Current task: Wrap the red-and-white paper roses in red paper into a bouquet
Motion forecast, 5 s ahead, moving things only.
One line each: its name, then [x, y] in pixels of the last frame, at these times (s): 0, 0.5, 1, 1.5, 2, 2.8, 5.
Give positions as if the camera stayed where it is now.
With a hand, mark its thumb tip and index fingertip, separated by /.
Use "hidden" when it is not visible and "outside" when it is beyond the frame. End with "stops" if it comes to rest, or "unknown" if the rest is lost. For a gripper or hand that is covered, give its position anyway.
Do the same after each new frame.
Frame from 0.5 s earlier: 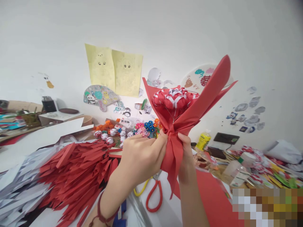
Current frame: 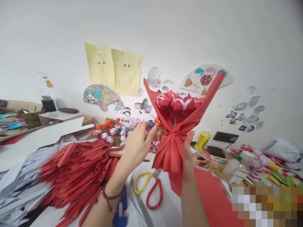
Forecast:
paper rose bouquet in red wrap: [176, 123] [172, 123] [162, 123] [156, 124] [163, 123] [176, 117] [155, 123]
left hand: [156, 127]/[153, 125] [162, 130]/[160, 122] [157, 128]/[152, 124] [151, 124]/[148, 121] [140, 132]/[144, 121] [147, 127]/[152, 121] outside/[77, 191]
right hand: [184, 131]/[166, 131] [175, 131]/[168, 130] [171, 125]/[163, 124] [159, 140]/[161, 124] [163, 135]/[165, 122] [178, 125]/[175, 124] [147, 153]/[165, 128]

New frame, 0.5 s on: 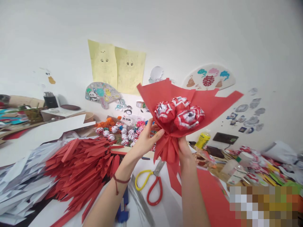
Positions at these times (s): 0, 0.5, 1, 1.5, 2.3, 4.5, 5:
paper rose bouquet in red wrap: [174, 123] [164, 122] [158, 123] [165, 122] [178, 117] [158, 123] [140, 126]
left hand: [165, 129]/[163, 121] [159, 127]/[154, 123] [154, 123]/[150, 120] [142, 130]/[147, 120] [150, 126]/[155, 120] outside/[85, 184] [146, 155]/[145, 143]
right hand: [177, 131]/[170, 129] [173, 125]/[165, 123] [161, 139]/[163, 123] [165, 134]/[167, 121] [180, 125]/[177, 124] [151, 150]/[168, 127] [138, 160]/[162, 132]

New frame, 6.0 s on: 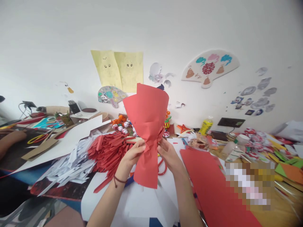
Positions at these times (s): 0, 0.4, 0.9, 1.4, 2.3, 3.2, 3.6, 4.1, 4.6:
paper rose bouquet in red wrap: [149, 128] [151, 129] [152, 132] [160, 134] [155, 123] stops
left hand: [147, 148]/[150, 144] [146, 149]/[151, 144] [144, 154]/[147, 150] [148, 151]/[152, 149] [148, 145]/[149, 144] [147, 144]/[148, 143] [147, 144]/[147, 145] stops
right hand: [157, 146]/[153, 136] [154, 149]/[151, 141] [161, 147]/[155, 147] [167, 143]/[160, 134] [144, 156]/[147, 142] [144, 153]/[145, 141] [146, 152]/[146, 143] stops

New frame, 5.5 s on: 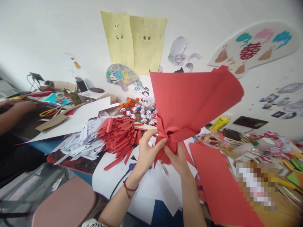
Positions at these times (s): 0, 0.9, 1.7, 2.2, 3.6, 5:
paper rose bouquet in red wrap: [182, 112] [199, 111] [175, 112] [165, 111] [154, 116] [170, 135]
blue hot glue gun: hidden [144, 157] [147, 172] [145, 162] [143, 155] [142, 159]
left hand: [166, 138]/[163, 133] [139, 165]/[138, 153] [135, 180]/[144, 165] [136, 172]/[142, 157] [136, 163]/[139, 157] [141, 165]/[140, 161]
right hand: [164, 142]/[163, 137] [174, 143]/[181, 139] [162, 140]/[168, 138] [159, 142]/[163, 136] [159, 144]/[161, 136] [166, 156]/[166, 152]

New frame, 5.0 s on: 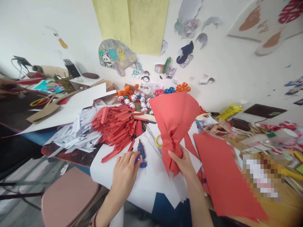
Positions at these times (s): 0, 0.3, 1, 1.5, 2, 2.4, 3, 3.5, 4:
paper rose bouquet in red wrap: [174, 126] [174, 125] [173, 122] [173, 123] [174, 120] [175, 120] [177, 120] [178, 118] [185, 107]
blue hot glue gun: [141, 154] [140, 148] stops
left hand: [141, 159]/[140, 155] [162, 153]/[160, 157] [165, 152]/[164, 157] [164, 152]/[163, 158] [164, 151]/[162, 155] [165, 150]/[164, 154] [165, 150]/[158, 149] [167, 149]/[154, 132] [171, 141]/[162, 129]
right hand: [168, 150]/[168, 145] [166, 155]/[167, 147] [164, 159]/[165, 148] [167, 155]/[166, 150] [169, 154]/[166, 151] [168, 154]/[167, 150] [171, 151]/[170, 154] [170, 150]/[170, 154] [173, 143]/[172, 145]

